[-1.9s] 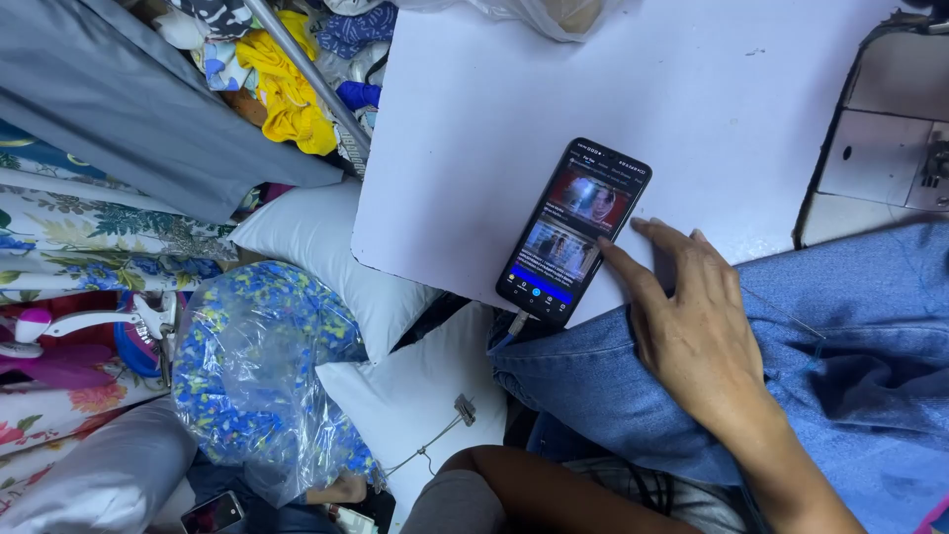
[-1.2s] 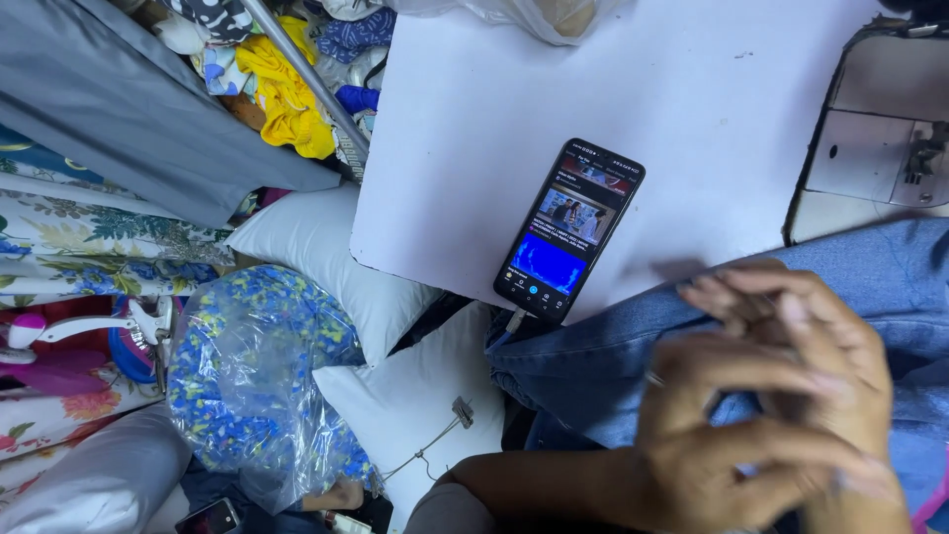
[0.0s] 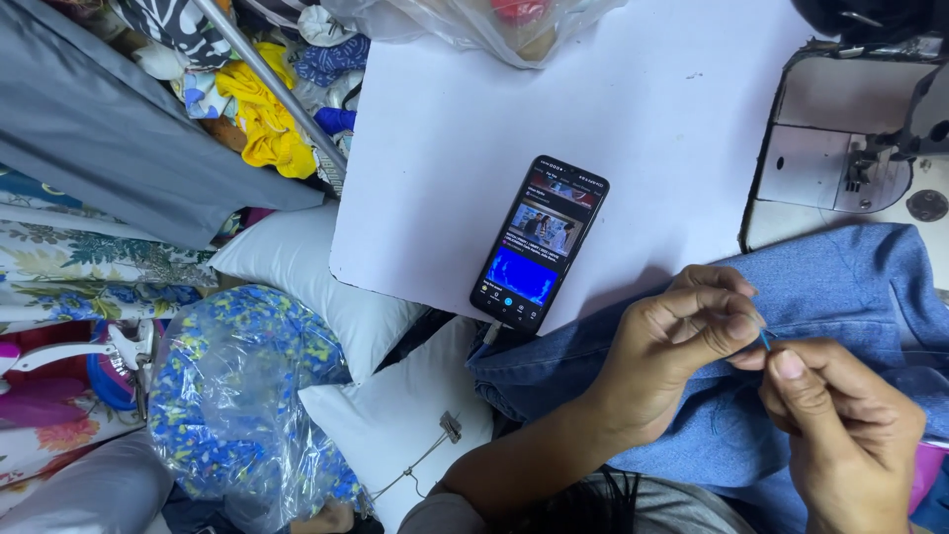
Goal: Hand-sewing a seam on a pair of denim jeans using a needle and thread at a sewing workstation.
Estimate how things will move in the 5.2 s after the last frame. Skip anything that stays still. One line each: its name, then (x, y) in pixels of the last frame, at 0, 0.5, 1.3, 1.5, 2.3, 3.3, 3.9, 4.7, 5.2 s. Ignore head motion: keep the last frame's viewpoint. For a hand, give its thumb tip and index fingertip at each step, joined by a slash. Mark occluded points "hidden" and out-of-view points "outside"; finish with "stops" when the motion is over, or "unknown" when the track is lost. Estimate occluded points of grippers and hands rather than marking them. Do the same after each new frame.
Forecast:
sewing needle with blue thread: (765, 338) (772, 335) (756, 311) (760, 314) (780, 338) (791, 331) (817, 338) (804, 333) (814, 347)
left hand: (750, 329)/(754, 316) (754, 332)/(758, 331) (739, 315)/(749, 308) (745, 322)/(749, 311) (758, 360)/(770, 353) (775, 347)/(785, 338) (810, 329)/(843, 337) (793, 328)/(804, 314) (795, 338)/(813, 338)
right hand: (790, 363)/(758, 353) (774, 342)/(792, 319) (785, 334)/(770, 305) (780, 343)/(771, 308) (808, 302)/(798, 319) (810, 324)/(819, 328) (829, 328)/(799, 321) (813, 315)/(796, 328) (823, 338)/(820, 340)

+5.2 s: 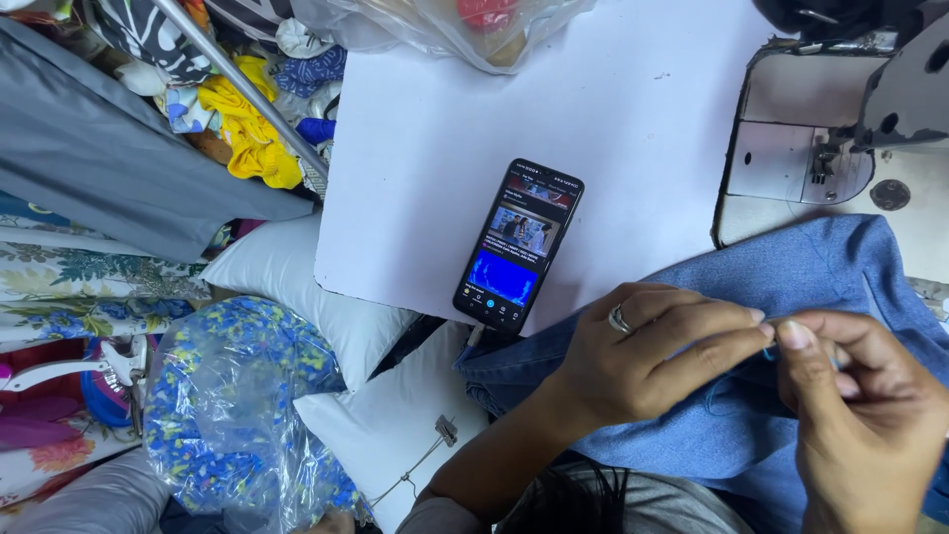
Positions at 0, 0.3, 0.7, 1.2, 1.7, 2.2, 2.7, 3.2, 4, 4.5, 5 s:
blue denim jeans: (727, 393) (727, 393) (727, 393) (727, 393) (727, 393) (727, 393) (727, 393) (727, 393) (727, 393) (727, 393) (887, 419)
sewing needle with blue thread: (774, 334) (784, 355) (773, 329) (761, 306) (754, 295) (744, 290) (755, 298) (751, 300) (680, 232) (716, 206) outside
left hand: (749, 326)/(767, 325) (764, 347)/(778, 340) (764, 330)/(774, 321) (754, 308)/(756, 302) (725, 297)/(750, 294) (740, 299)/(740, 291) (744, 302)/(750, 297) (743, 305)/(748, 294) (646, 227)/(655, 234) (699, 213)/(699, 210) (942, 434)/outside
right hand: (787, 325)/(785, 328) (806, 349)/(814, 342) (789, 325)/(790, 320) (774, 311)/(791, 311) (792, 314)/(781, 295) (783, 327)/(769, 296) (769, 308)/(779, 287) (765, 308)/(773, 293) unknown

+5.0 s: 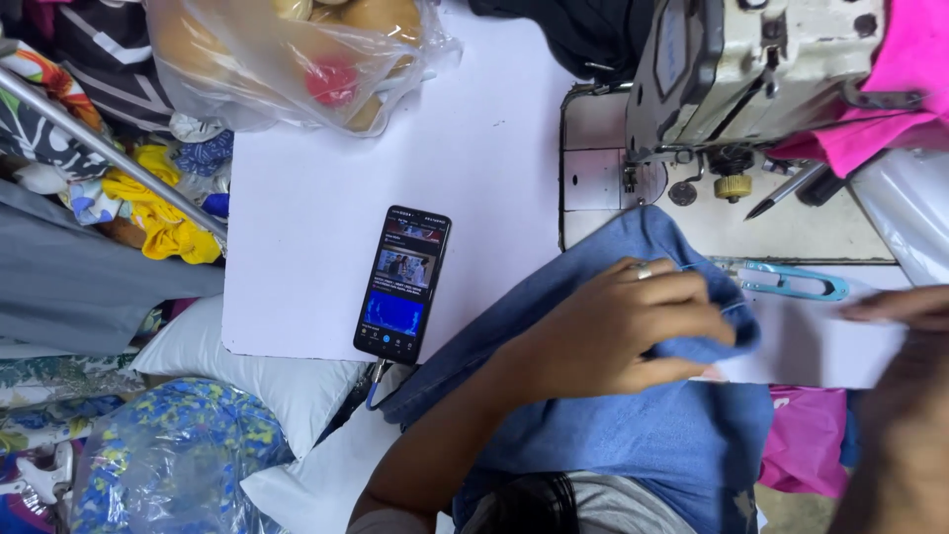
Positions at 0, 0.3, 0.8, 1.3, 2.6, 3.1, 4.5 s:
blue denim jeans: (593, 356) (571, 379) (533, 347) (577, 384) (593, 390) stops
left hand: (715, 373)/(718, 329) (588, 372)/(599, 348) (504, 274)/(498, 259) (630, 317)/(612, 309) (598, 342)/(601, 340) (597, 337)/(606, 331) (600, 336)/(608, 331)

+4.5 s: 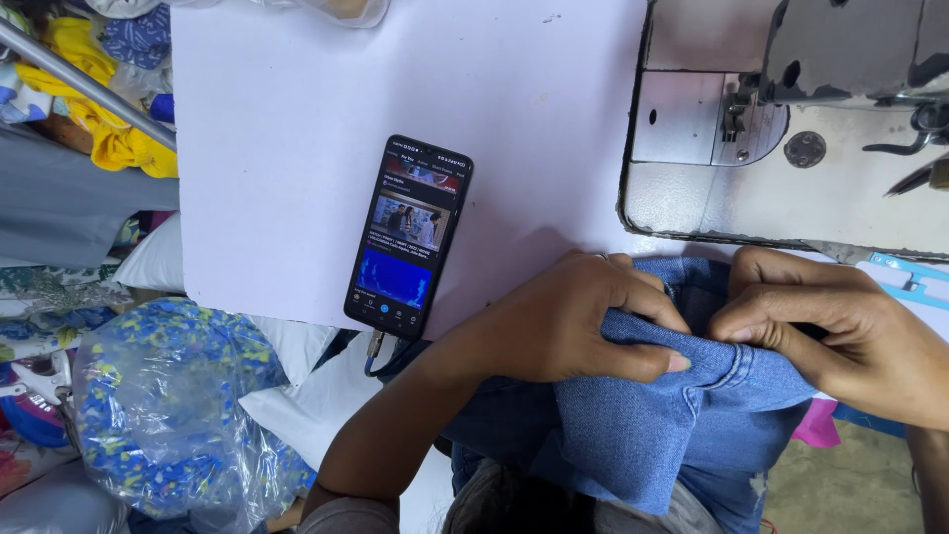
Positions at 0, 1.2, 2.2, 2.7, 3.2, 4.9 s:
left hand: (681, 370)/(688, 357) (671, 360)/(676, 354) (682, 369)/(691, 361) (690, 367)/(701, 357) (692, 366)/(703, 351) (642, 376)/(646, 363)
right hand: (736, 328)/(703, 342) (732, 327)/(700, 332) (730, 334)/(709, 352) (732, 336)/(714, 354) (725, 331)/(716, 357) unknown

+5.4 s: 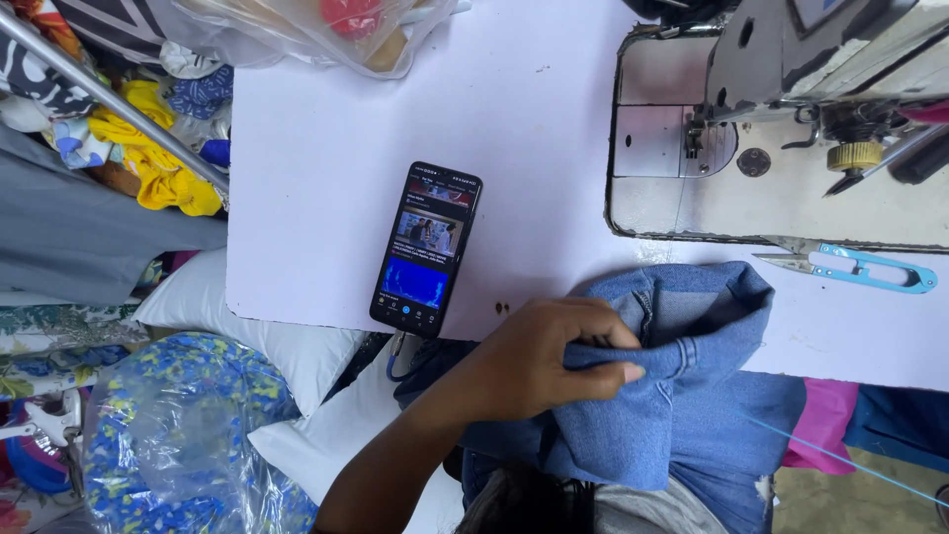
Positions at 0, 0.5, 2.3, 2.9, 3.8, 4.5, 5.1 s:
blue denim jeans: (630, 389) (623, 392) (575, 281) (567, 277) (574, 279) (584, 287) (583, 290)
left hand: (633, 366)/(635, 361) (731, 371)/(759, 332) (610, 322)/(624, 275) (601, 323)/(616, 284) (604, 322)/(619, 294) (609, 321)/(640, 311) (641, 330)/(647, 322)

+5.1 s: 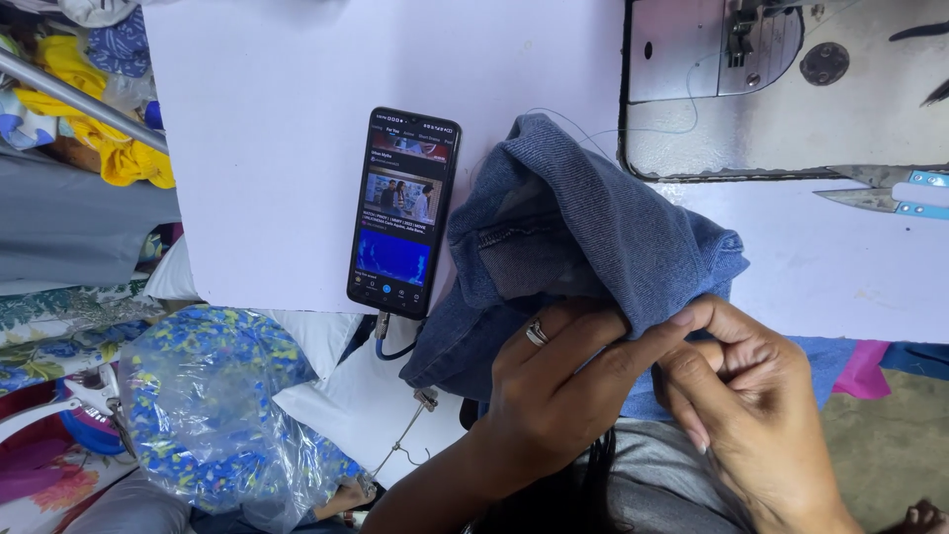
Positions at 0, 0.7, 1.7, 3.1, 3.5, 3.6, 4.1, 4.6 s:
blue denim jeans: (593, 267) (583, 255) (577, 247) (560, 236) (563, 236) (562, 238) (568, 243) (570, 242)
sewing needle with blue thread: hidden (638, 338) (656, 339) (668, 310) (672, 318) (676, 319) stops
left hand: (671, 329)/(681, 322) (628, 316)/(628, 296) (632, 316)/(639, 273) (626, 291)/(643, 262) (649, 306)/(659, 282) (648, 307)/(657, 287) (652, 310)/(658, 293) (661, 302)/(673, 289)
right hand: (666, 340)/(661, 347) (654, 356)/(637, 340) (667, 356)/(661, 335) (673, 321)/(678, 310) (690, 303)/(694, 317) (689, 301)/(689, 318) (690, 307)/(692, 328) (692, 290)/(692, 310)

